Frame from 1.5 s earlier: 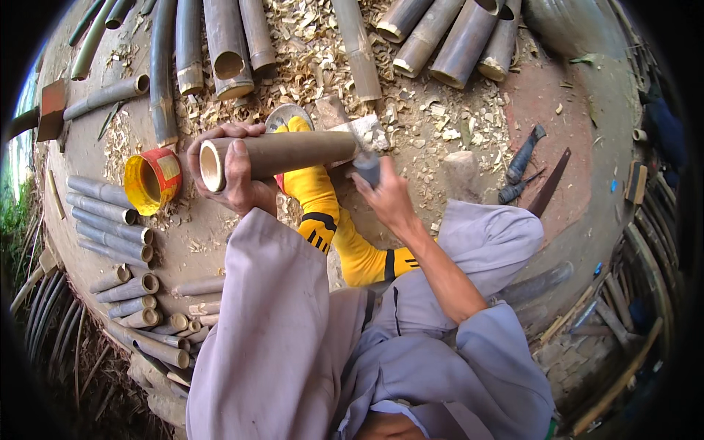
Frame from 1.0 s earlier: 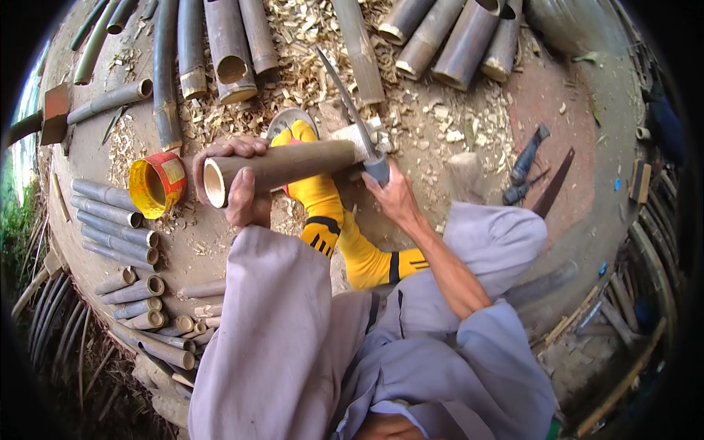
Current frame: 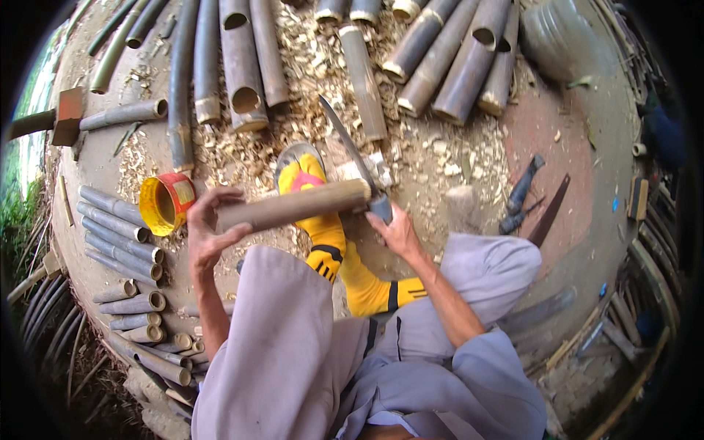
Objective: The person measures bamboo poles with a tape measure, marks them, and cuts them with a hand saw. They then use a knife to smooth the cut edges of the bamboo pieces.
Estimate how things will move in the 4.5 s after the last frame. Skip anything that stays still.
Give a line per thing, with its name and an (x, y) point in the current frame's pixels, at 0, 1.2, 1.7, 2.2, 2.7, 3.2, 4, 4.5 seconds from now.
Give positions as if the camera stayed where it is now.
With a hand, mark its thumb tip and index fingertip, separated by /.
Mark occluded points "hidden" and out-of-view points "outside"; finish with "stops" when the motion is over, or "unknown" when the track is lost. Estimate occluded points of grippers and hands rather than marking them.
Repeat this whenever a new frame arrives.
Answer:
short brown bamboo tube: (293, 207) (285, 189) (287, 187) (288, 184) (292, 186) (290, 192) (288, 189) (284, 180)
long knife with blue-banded handle: (357, 162) (395, 143) (372, 139) (395, 141) (368, 181) (361, 157) (379, 140) (375, 148)
left hand: (249, 229)/(242, 195) (262, 174)/(240, 158) (273, 178)/(253, 157) (255, 171)/(234, 154) (271, 179)/(249, 152) (281, 203)/(262, 157) (254, 175)/(230, 162) (239, 160)/(227, 153)
right hand: (369, 216)/(376, 211) (374, 228)/(394, 209) (366, 222)/(379, 209) (370, 226)/(390, 206) (362, 213)/(376, 200) (366, 213)/(377, 207) (370, 222)/(388, 203) (375, 214)/(388, 204)

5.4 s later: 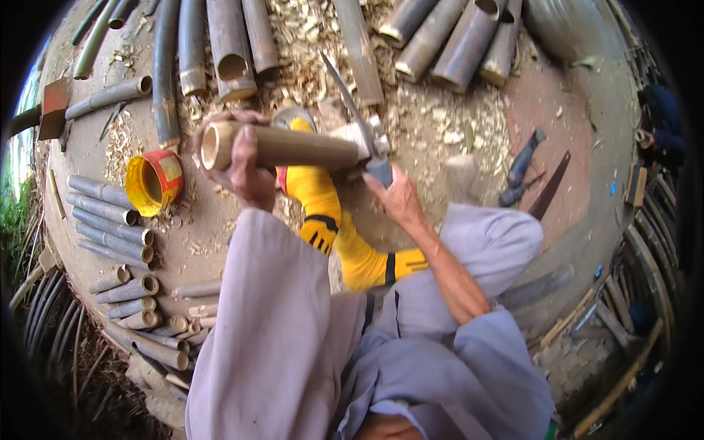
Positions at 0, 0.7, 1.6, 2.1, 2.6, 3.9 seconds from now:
long knife with blue-banded handle: (357, 119) (356, 146) (374, 137) (350, 122) (348, 114) (375, 96)
left hand: (245, 133)/(222, 115) (260, 146)/(237, 113) (242, 152)/(223, 126) (237, 140)/(221, 114) (235, 148)/(213, 135) (221, 151)/(203, 138)
right hand: (366, 175)/(379, 165) (356, 183)/(369, 174) (365, 188)/(376, 173) (361, 182)/(369, 176) (360, 176)/(376, 168) (374, 177)/(391, 162)

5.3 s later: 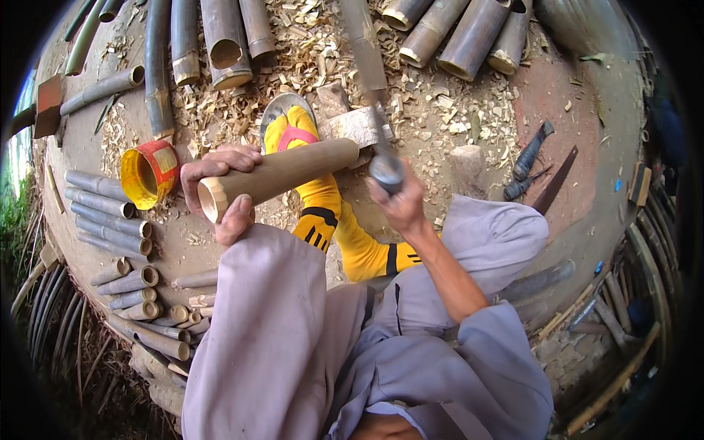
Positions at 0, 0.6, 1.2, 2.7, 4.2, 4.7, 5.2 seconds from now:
short brown bamboo tube: (279, 173) (238, 148) (206, 171) (191, 176) stops
long knife with blue-banded handle: (373, 110) (538, 102) (525, 111) stops
left hand: (247, 204)/(218, 165) (172, 178)/(187, 164) (189, 222)/(202, 205) (231, 187)/(228, 185) (241, 181)/(238, 179) (242, 182)/(240, 180) (246, 179)/(244, 177)
right hand: (365, 180)/(377, 165) (510, 129)/(511, 131) (499, 122)/(526, 117) (372, 19)/(377, 28) unknown

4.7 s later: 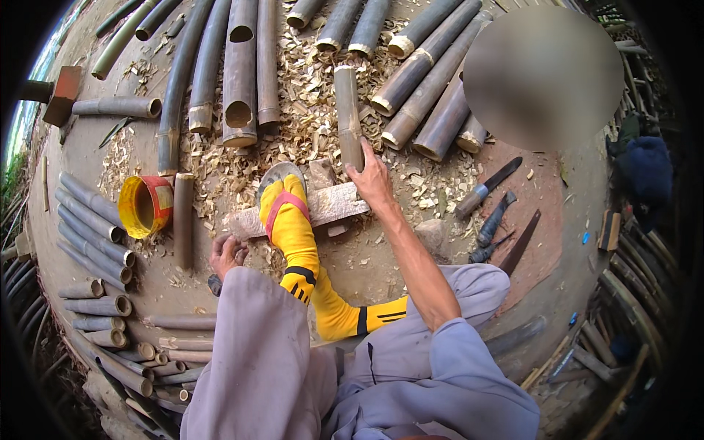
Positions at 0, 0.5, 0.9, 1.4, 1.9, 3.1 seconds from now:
pale flat wooden plank: (311, 208) (311, 208) (307, 206) (309, 207) (298, 214) (195, 294)
left hand: (229, 237)/(227, 234) (233, 234)/(231, 232) (225, 220)/(223, 217) (228, 224)/(224, 221) (241, 244)/(231, 231) (210, 282)/(186, 271)
right hand: (348, 168)/(367, 139) (365, 164)/(384, 134) (470, 252)/(470, 221) (409, 253)/(414, 231) (414, 251)/(416, 237) (328, 224)/(328, 194)

